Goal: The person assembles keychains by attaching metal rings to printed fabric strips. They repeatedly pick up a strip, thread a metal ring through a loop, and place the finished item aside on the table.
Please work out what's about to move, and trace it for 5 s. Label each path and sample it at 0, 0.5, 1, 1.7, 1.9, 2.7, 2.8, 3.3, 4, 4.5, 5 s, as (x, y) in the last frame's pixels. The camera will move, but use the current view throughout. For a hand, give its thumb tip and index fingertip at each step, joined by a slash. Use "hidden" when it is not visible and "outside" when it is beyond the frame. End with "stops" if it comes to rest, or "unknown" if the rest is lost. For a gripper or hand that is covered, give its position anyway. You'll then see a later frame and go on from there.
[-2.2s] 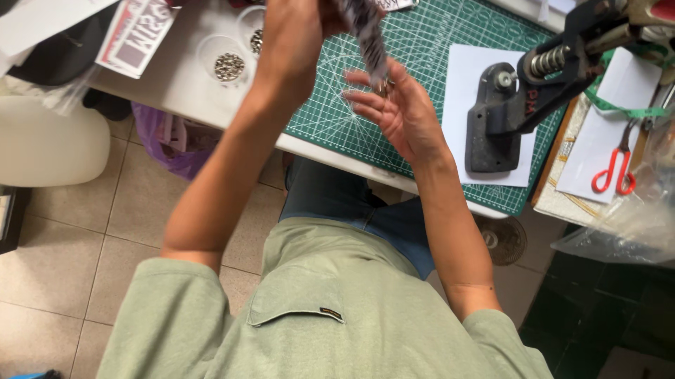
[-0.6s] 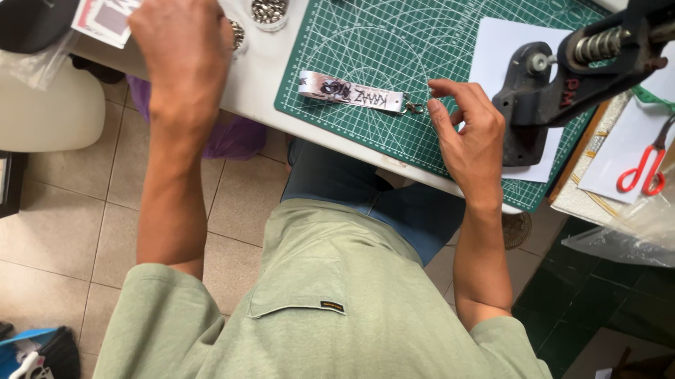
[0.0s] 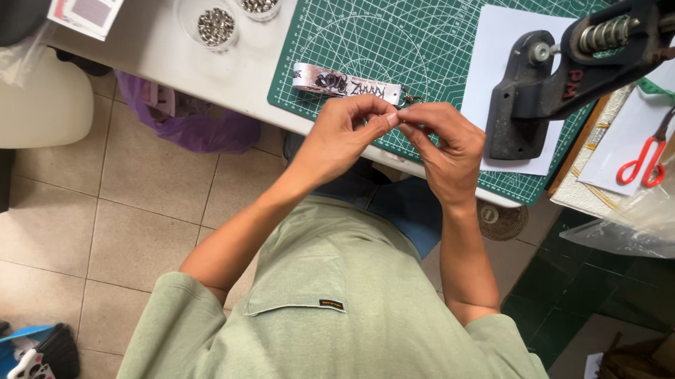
white printed keychain strap with metal clasp: (348, 84) (348, 84) (346, 91) (346, 92) (347, 92) (347, 97) (347, 98) (350, 98) (354, 97) (354, 96) (339, 57)
small silver rivet post: (398, 114) (410, 104) (401, 105) (396, 103) (397, 103) (396, 100) (396, 100) (404, 98) (407, 98) (405, 99) hidden
left hand: (396, 118)/(398, 118) (387, 98)/(391, 75) (390, 100)/(389, 87) (393, 104)/(391, 91) (393, 105)/(391, 93) (393, 104)/(392, 92) (394, 103)/(392, 93) (396, 102)/(389, 93) (401, 104)/(395, 95) (399, 103)/(395, 96) (373, 67)/(384, 56)
right hand: (401, 125)/(404, 109) (416, 104)/(419, 98) (406, 109)/(407, 100) (398, 106)/(400, 100) (399, 106)/(403, 101) (399, 103)/(410, 88) (400, 104)/(413, 78) (400, 103)/(404, 92) (403, 103)/(406, 94) (402, 101)/(407, 98) (396, 73)/(399, 62)

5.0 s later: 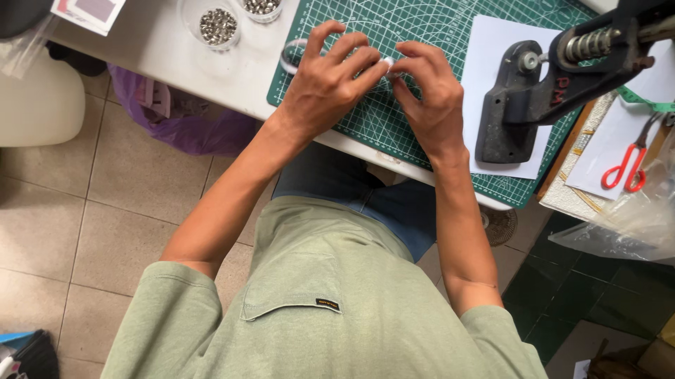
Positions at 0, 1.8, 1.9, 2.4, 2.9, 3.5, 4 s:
white printed keychain strap with metal clasp: (337, 60) (334, 83) (334, 83) (334, 83) (329, 80) stops
small silver rivet cap: hidden hidden hidden (385, 132) (394, 82) (385, 86) (385, 91)
left hand: (370, 72)/(380, 62) (317, 14)/(310, 9) (345, 44)/(343, 37) (379, 137)/(379, 127) (389, 123)/(378, 93) (392, 125)/(380, 95) (394, 130)/(380, 99)
right hand: (392, 78)/(395, 67) (415, 76)/(410, 70) (421, 78)/(417, 72) (388, 132)/(383, 130) (396, 84)/(395, 78) (388, 85)/(391, 78) (386, 83)/(393, 81)

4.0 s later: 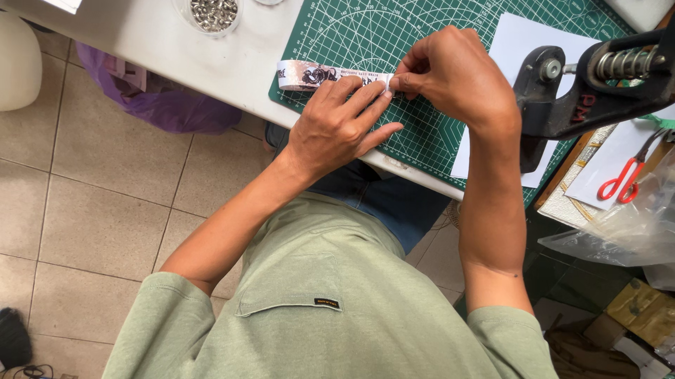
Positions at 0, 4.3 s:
white printed keychain strap with metal clasp: (333, 77) outside
right hand: (392, 75)/(400, 72) (425, 67)/(425, 51)

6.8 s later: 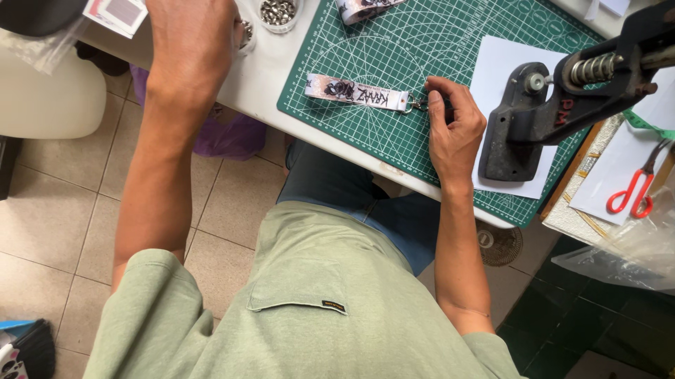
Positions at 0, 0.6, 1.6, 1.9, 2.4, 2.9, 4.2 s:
small silver rivet post: hidden hidden (425, 116) (418, 112) (404, 109) stops
right hand: (433, 91)/(430, 81) (436, 90)/(433, 79) (429, 118)/(431, 114) (423, 114)/(425, 105) (405, 116)/(406, 107) (405, 112)/(410, 105) (404, 111)/(410, 102)

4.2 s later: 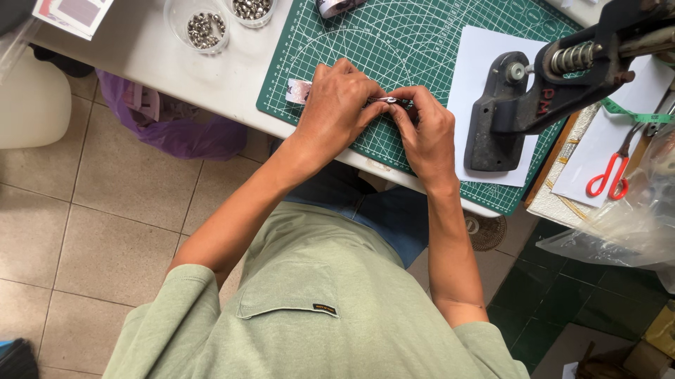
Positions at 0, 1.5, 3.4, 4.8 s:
white printed keychain strap with metal clasp: (342, 97) (345, 87) (319, 110) (325, 112)
small silver rivet post: (390, 100) (381, 89) (365, 99) hidden
left hand: (390, 108)/(383, 97) (352, 87)/(345, 76) outside (369, 107)/(368, 94)
right hand: (387, 104)/(393, 96) (390, 96)/(391, 71) (402, 91)/(401, 85) (382, 114)/(383, 106)

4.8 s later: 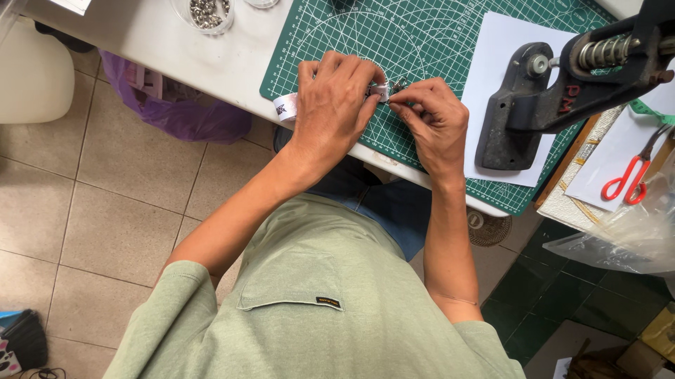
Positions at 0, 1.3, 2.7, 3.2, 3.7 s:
white printed keychain strap with metal clasp: (332, 100) (336, 102) outside outside outside
left hand: (378, 96)/(378, 82) (384, 96)/(383, 89) outside unknown
right hand: (392, 104)/(393, 96) (386, 99)/(390, 81) outside outside (368, 10)/outside

